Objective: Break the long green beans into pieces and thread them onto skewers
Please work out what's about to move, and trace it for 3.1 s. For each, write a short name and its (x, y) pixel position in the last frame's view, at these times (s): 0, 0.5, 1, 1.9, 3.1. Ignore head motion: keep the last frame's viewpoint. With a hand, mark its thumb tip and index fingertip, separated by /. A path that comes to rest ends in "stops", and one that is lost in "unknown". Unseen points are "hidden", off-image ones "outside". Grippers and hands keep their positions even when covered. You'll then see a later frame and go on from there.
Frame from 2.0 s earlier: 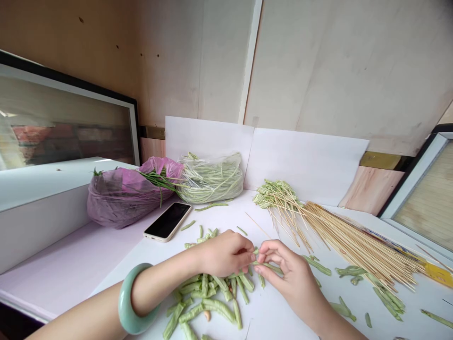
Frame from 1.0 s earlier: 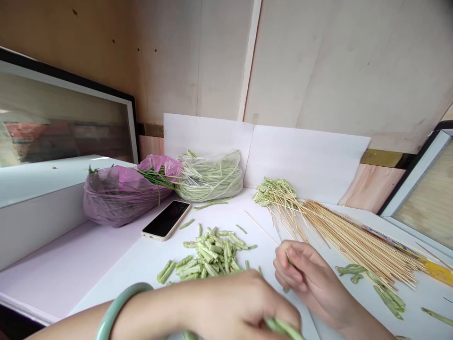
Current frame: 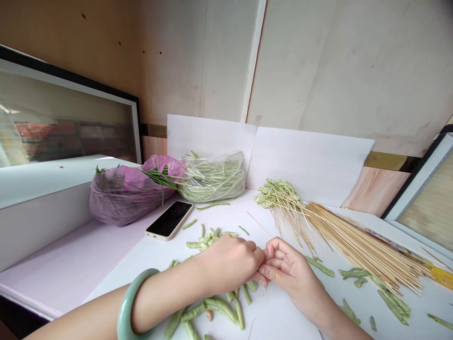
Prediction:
short green bean: hidden hidden (292, 277) (256, 260) hidden
left hand: (269, 279)/(254, 268) outside unknown
right hand: (258, 263)/(270, 262) outside (295, 278)/(296, 313) (255, 264)/(259, 262) (253, 296)/(250, 291)

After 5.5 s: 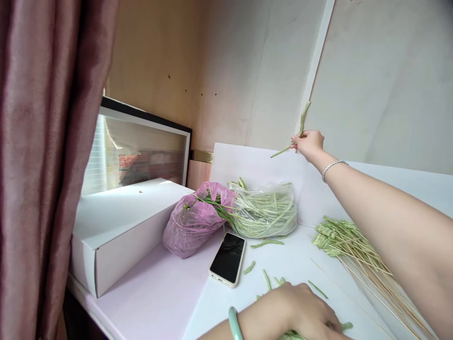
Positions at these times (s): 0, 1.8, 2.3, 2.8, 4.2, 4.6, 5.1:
long green bean: (302, 126) hidden hidden hidden outside outside outside

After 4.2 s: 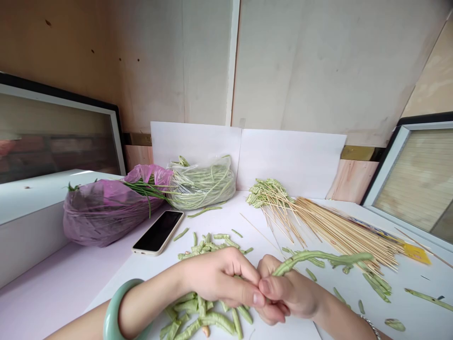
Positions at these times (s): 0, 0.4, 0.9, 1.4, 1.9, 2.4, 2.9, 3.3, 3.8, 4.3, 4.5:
long green bean: (315, 256) (305, 263) (314, 279) (305, 292) (312, 283) (313, 280) (306, 288) (283, 288) (297, 297) (286, 291) (279, 299)
left hand: (269, 303)/(255, 317) (252, 251)/(250, 272) (246, 228)/(255, 259) (265, 258)/(251, 263) (257, 247)/(249, 254) (256, 255)/(248, 254) (248, 252)/(243, 245) (253, 247)/(243, 245) (249, 237)/(242, 242) (258, 250)/(249, 252) (266, 264)/(258, 268)
right hand: (260, 282)/(285, 316) (261, 270)/(276, 294) (247, 274)/(240, 274) (241, 274)/(237, 286) (248, 247)/(254, 276) (250, 242)/(253, 271) (253, 241)/(251, 251) (245, 249)/(250, 256) (261, 244)/(267, 254) (243, 257)/(238, 222) (238, 273)/(234, 227)

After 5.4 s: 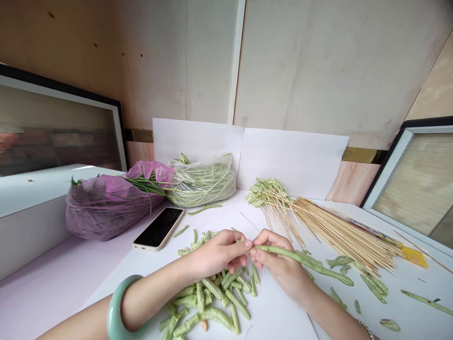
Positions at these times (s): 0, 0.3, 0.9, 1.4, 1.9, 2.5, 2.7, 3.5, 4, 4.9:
long green bean: (301, 259) (315, 282) (341, 309) (316, 258) (296, 244) (287, 251) (285, 251) (285, 267) (285, 249) (269, 256)
left hand: (257, 241)/(246, 256) (262, 270)/(243, 279) outside (239, 231)/(240, 248) (250, 237)/(250, 259) (256, 246)/(246, 248) (257, 250)/(246, 255) (268, 329)/(249, 323) (250, 235)/(250, 256) (262, 256)/(259, 279)
right hand: (250, 249)/(256, 253) (248, 271)/(260, 274) (253, 331)/outside (250, 257)/(264, 275) (254, 239)/(244, 229) (250, 242)/(253, 240) (250, 246)/(265, 257) (262, 277)/(275, 308) (259, 236)/(268, 270) (251, 238)/(264, 268)

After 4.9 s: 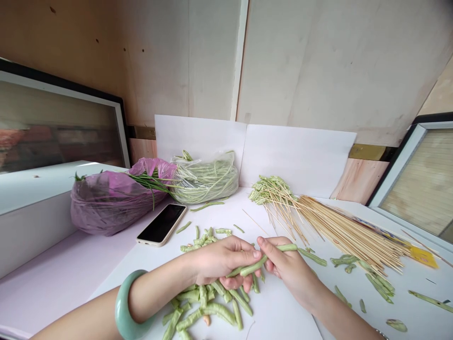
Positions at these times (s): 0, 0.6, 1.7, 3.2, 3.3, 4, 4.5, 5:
long green bean: (273, 254) (275, 260) (287, 252) (257, 251) (252, 253) hidden hidden hidden
left hand: (265, 254)/(262, 277) (269, 274)/(270, 289) (272, 289)/(260, 273) (253, 234)/(256, 250) (259, 245)/(257, 252) (252, 277)/(254, 251) (258, 274)/(258, 238) (241, 222)/(244, 207)
right hand: (254, 235)/(267, 266) (264, 238)/(275, 276) (295, 224)/(287, 272) (248, 245)/(250, 242) (245, 253)/(251, 244) (267, 226)/(265, 231) (265, 228)/(265, 234) (263, 226)/(264, 236)

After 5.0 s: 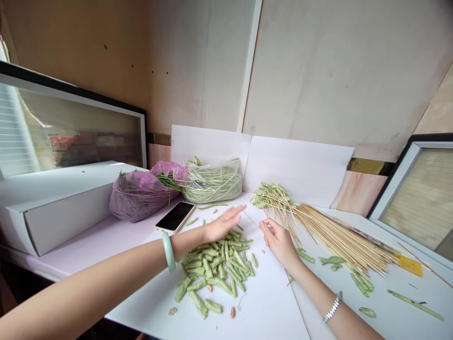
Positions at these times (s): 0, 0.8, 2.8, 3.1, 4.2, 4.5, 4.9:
curly long green bean: hidden hidden (217, 155) (220, 132) (240, 142) (249, 192) (265, 213)
left hand: (242, 216)/(245, 206) (234, 244)/(240, 232) (215, 158)/(212, 154) (216, 135)/(215, 137) (244, 157)/(238, 157) (258, 194)/(249, 194) (269, 222)/(264, 218)
right hand: (260, 222)/(261, 231) (255, 226)/(257, 238) (253, 224)/(255, 232) (252, 224)/(254, 232) (265, 217)/(269, 209) (269, 214)/(272, 223) (274, 208)/(271, 216)

